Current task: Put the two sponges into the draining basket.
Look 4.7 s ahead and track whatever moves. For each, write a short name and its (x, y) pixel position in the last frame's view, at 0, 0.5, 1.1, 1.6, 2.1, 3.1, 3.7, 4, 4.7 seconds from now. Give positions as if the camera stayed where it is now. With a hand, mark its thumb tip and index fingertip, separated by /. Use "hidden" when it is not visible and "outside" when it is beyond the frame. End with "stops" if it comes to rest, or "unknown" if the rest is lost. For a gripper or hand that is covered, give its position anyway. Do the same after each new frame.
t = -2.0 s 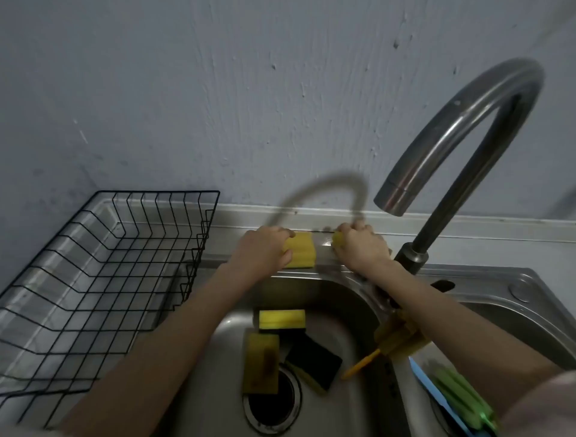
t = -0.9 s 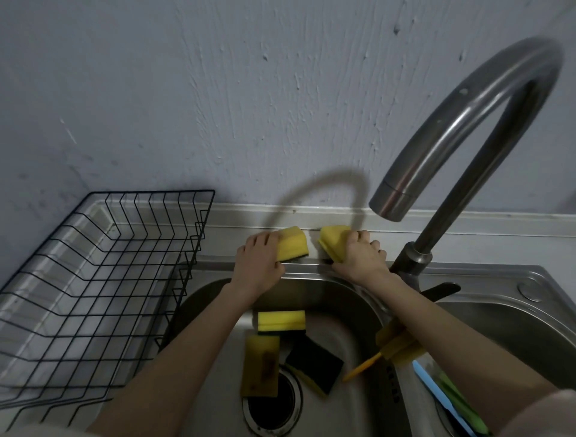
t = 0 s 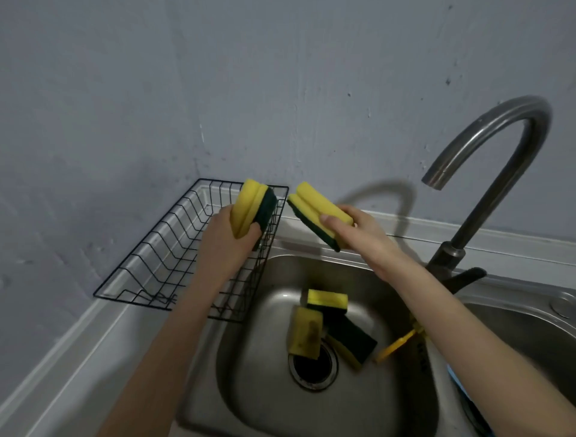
yellow and green sponge: (253, 210) (191, 227) (198, 233) (199, 239) (196, 243) (205, 233) (215, 234) stops
yellow and green sponge: (319, 215) (253, 221) (242, 210) (225, 209) (220, 209) stops
left hand: (256, 220)/(244, 213) (180, 239)/(164, 221) (183, 229)/(170, 214) (183, 230)/(173, 218) (182, 232)/(169, 217) (189, 222)/(187, 219) (209, 232)/(215, 230) (208, 234)/(211, 232) (205, 235)/(208, 233)
right hand: (321, 214)/(326, 205) (242, 220)/(256, 203) (225, 205)/(245, 175) (201, 211)/(217, 174) (213, 215)/(220, 191) (208, 199)/(217, 189) (216, 228)/(215, 211) (217, 229)/(216, 216) (217, 229)/(212, 222)

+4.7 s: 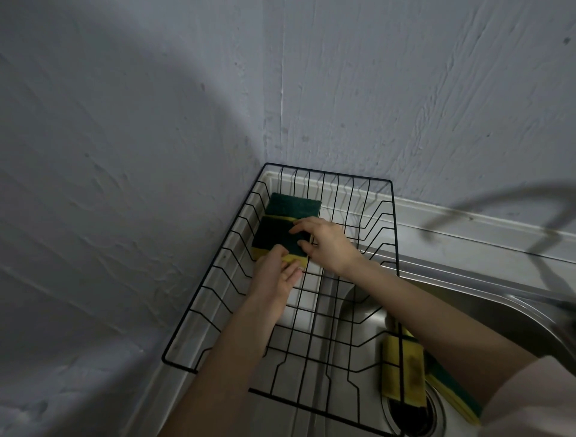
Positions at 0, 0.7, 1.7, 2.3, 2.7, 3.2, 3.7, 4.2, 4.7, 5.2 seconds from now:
stained yellow and green sponge: (403, 370) (403, 370) (403, 370) (404, 358) (399, 361) (412, 362) (459, 353) (487, 359) (296, 310) (263, 269)
yellow and green sponge: (453, 389) (453, 389) (453, 389) (446, 373) (443, 374) (459, 372) (506, 362) (550, 366) (403, 302) (336, 260)
left hand: (290, 253)/(295, 252) (298, 246)/(303, 238) (504, 387)/(486, 360) (439, 392)/(416, 364) (431, 406)/(411, 364) (444, 393)/(420, 364) (502, 392)/(476, 352) (536, 426)/(513, 362) (281, 366)/(276, 315) (274, 299)/(234, 273)
right hand: (300, 241)/(291, 228) (327, 236)/(317, 208) (535, 383)/(517, 333) (465, 396)/(459, 355) (462, 404)/(458, 361) (478, 402)/(480, 357) (533, 402)/(536, 348) outside (414, 340)/(424, 267) (331, 288)/(346, 231)

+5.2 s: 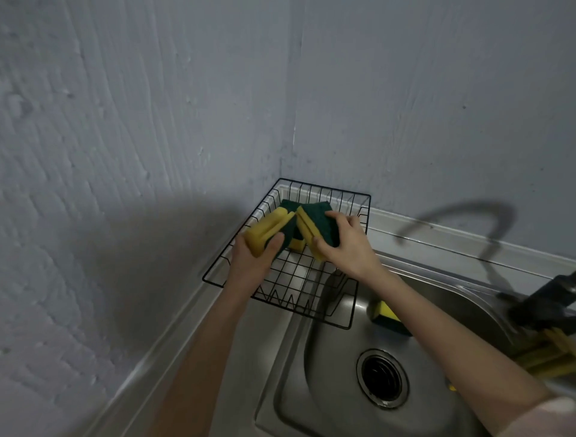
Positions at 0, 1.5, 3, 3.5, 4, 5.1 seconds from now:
stained yellow and green sponge: (271, 231) (238, 248) (239, 247) stops
yellow and green sponge: (318, 228) (284, 242) (277, 248) (277, 248) (278, 252) (278, 247)
left hand: (276, 234)/(253, 226) (239, 244)/(224, 239) stops
right hand: (312, 238)/(324, 208) (289, 256)/(285, 229) (275, 256)/(276, 238) (270, 263)/(281, 227) (279, 268)/(281, 234) (273, 264)/(273, 229)

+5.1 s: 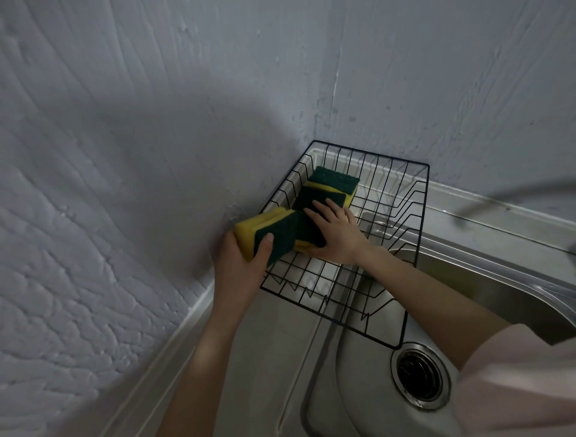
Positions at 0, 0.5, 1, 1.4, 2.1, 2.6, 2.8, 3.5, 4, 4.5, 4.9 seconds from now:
stained yellow and green sponge: (267, 235) (297, 245) (303, 262) (306, 261) (301, 267) (295, 265) (296, 266) (285, 262) stops
left hand: (266, 229)/(250, 221) (286, 226)/(271, 226) (286, 234)/(271, 226) (293, 235)/(282, 226) (287, 250)/(278, 237) (278, 252)/(277, 234) (289, 244)/(285, 232) (498, 299)/(488, 270) (573, 376)/(562, 336) (539, 375)/(523, 342) (494, 352)/(482, 306)
right hand: (304, 248)/(305, 205) (322, 266)/(321, 222) (321, 268)/(325, 247) (319, 262)/(324, 251) (314, 261)/(329, 247) (306, 264)/(324, 245) (314, 257)/(324, 241) (528, 323)/(515, 284) outside outside outside

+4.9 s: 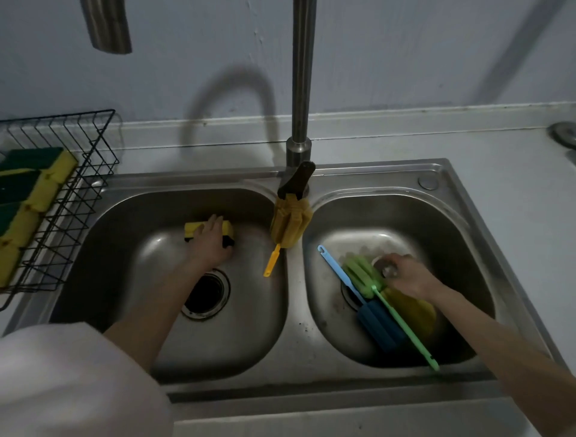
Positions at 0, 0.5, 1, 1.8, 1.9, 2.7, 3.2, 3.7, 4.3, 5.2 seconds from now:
yellow and dark green sponge: (209, 233) (209, 229) (214, 240) (202, 236) (197, 238) (10, 268) outside outside outside outside
yellow and green sponge: (413, 311) (413, 310) (411, 309) (408, 277) (397, 272) (96, 286) outside outside outside (13, 144)
left hand: (230, 248)/(218, 216) (220, 250)/(206, 212) (214, 251)/(204, 228) (204, 232)/(182, 218) (198, 232)/(175, 220) outside outside outside outside outside
right hand: (378, 281)/(374, 265) (392, 300)/(384, 273) (388, 300)/(383, 274) (375, 263)/(380, 232) (363, 256)/(371, 224) (101, 252)/(99, 226) outside outside (4, 157)/(19, 137) outside

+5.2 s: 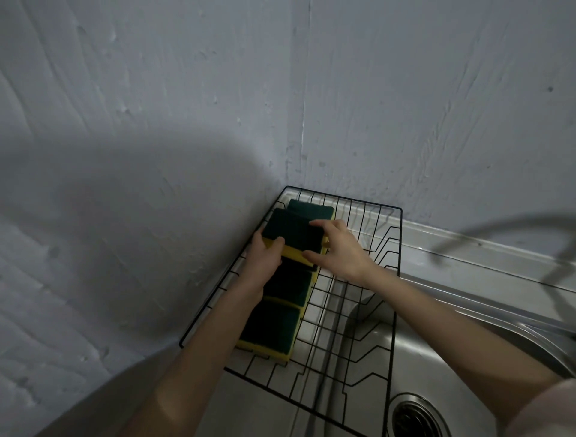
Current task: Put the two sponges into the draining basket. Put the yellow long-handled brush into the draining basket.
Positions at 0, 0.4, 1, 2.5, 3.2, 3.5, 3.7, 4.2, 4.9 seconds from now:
left hand: (281, 237)/(275, 225) (275, 247)/(277, 236) (280, 254)/(278, 235) outside outside outside outside outside outside
right hand: (302, 250)/(309, 215) (305, 253)/(309, 216) (303, 259)/(307, 222) outside outside outside outside outside outside

